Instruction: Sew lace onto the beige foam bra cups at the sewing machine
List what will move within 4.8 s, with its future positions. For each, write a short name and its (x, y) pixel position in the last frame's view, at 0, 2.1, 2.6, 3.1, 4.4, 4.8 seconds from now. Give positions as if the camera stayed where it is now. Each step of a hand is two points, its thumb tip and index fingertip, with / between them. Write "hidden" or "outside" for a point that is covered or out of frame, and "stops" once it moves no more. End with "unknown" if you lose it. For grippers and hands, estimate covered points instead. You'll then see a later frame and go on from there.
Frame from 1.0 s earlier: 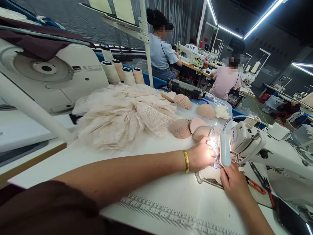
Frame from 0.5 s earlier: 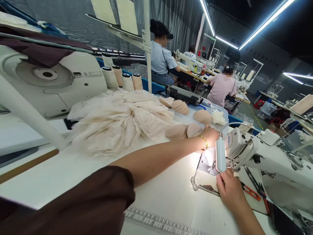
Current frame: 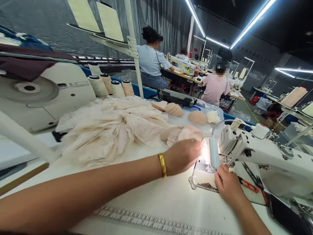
sheer cream lace piece: hidden hidden (122, 98) hidden (178, 188) (175, 192)
left hand: (196, 151)/(195, 155) (104, 166)/(113, 163) (130, 91)/(128, 95) unknown

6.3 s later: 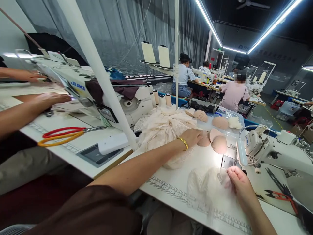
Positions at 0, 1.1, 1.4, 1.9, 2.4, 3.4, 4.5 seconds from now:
sheer cream lace piece: (210, 187) (217, 194) (212, 158) (193, 154) (195, 155) (205, 150) (208, 149)
beige foam bra cup: (203, 138) (222, 180) (215, 158) (221, 164) (222, 164) (229, 169) (227, 156)
left hand: (202, 136)/(203, 134) (219, 179)/(214, 171) (208, 159)/(205, 163) (221, 171)/(217, 174) (224, 174)/(221, 176) (230, 171)/(226, 171) (224, 163)/(227, 164)
right hand: (229, 168)/(227, 176) (235, 179)/(233, 180) (230, 172)/(223, 172) (236, 178)/(226, 175) (239, 180)/(233, 184) (240, 176)/(233, 174) (240, 174)/(235, 174)

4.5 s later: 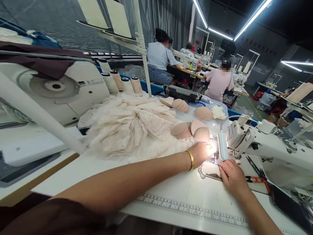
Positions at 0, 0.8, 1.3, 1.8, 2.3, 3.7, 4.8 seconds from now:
sheer cream lace piece: (188, 144) (196, 189) (199, 189) (199, 190) (197, 220) (213, 188) (212, 174)
beige foam bra cup: (209, 150) (194, 186) (200, 188) (199, 189) (203, 196) (208, 162) (208, 156)
left hand: (206, 157)/(209, 158) (185, 164)/(191, 168) (195, 170)/(197, 171) (198, 169)/(200, 173) (193, 228)/(189, 228) (207, 181)/(205, 180) (207, 162)/(204, 165)
right hand: (221, 167)/(216, 167) (205, 200)/(214, 180) (207, 194)/(216, 173) (207, 194)/(215, 174) (215, 187)/(211, 176) (226, 168)/(217, 167) (222, 173)/(215, 178)

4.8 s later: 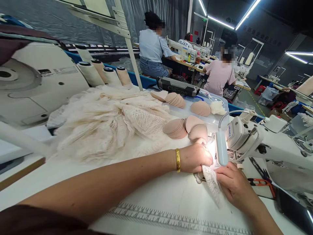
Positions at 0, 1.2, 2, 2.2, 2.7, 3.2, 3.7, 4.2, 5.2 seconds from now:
sheer cream lace piece: (210, 178) (217, 169) (214, 173) (210, 173) (215, 170) (216, 169) (216, 170) (218, 171) (213, 158)
beige foam bra cup: (206, 157) (211, 158) (208, 171) (207, 172) (212, 166) (213, 165) (214, 165) (214, 164) (211, 152)
left hand: (205, 164)/(201, 168) (209, 164)/(211, 166) (202, 187)/(208, 172) (202, 183)/(211, 172) (200, 164)/(208, 170) (207, 161)/(209, 166) unknown
right hand: (221, 177)/(213, 182) (230, 166)/(224, 161) (228, 170)/(219, 163) (224, 173)/(214, 167) (228, 169)/(218, 160) (227, 170)/(217, 162) (228, 169)/(218, 161) (230, 164)/(226, 164) (225, 175)/(218, 178)

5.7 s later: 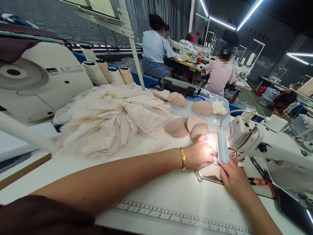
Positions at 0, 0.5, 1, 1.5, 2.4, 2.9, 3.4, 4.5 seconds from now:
sheer cream lace piece: hidden hidden (151, 151) (190, 202) (178, 190) (192, 192) (196, 195) (191, 149)
beige foam bra cup: hidden hidden hidden hidden hidden (189, 122) (198, 115) (198, 162)
left hand: (211, 162)/(208, 164) (200, 181)/(200, 180) (149, 151)/(148, 154) (184, 176)/(188, 167) (182, 170)/(180, 168) (195, 125)/(194, 119) (194, 112)/(196, 115) (195, 177)/(191, 179)
right hand: (224, 168)/(219, 169) (225, 169)/(220, 167) (219, 176)/(214, 173) (200, 190)/(203, 164) (202, 179)/(201, 184) (208, 163)/(206, 172) (216, 165)/(213, 172) (207, 174)/(203, 178)

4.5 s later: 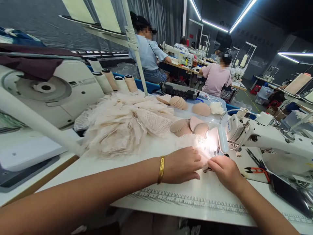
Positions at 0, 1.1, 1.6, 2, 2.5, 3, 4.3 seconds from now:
sheer cream lace piece: (195, 145) (200, 147) (201, 143) (203, 143) (204, 142) (209, 144) (196, 168)
beige foam bra cup: (202, 155) (209, 158) (210, 158) (211, 153) (211, 151) (210, 143) (204, 172)
left hand: (199, 167)/(197, 169) (210, 159)/(206, 163) (213, 158)/(212, 156) (213, 155)/(215, 154) (212, 154)/(213, 157) (208, 146)/(210, 149) (197, 161)/(199, 155)
right hand: (210, 164)/(207, 168) (222, 167)/(213, 166) (222, 164)/(214, 161) (222, 162)/(215, 159) (222, 162)/(215, 160) (222, 160)/(216, 160) (208, 177)/(215, 159)

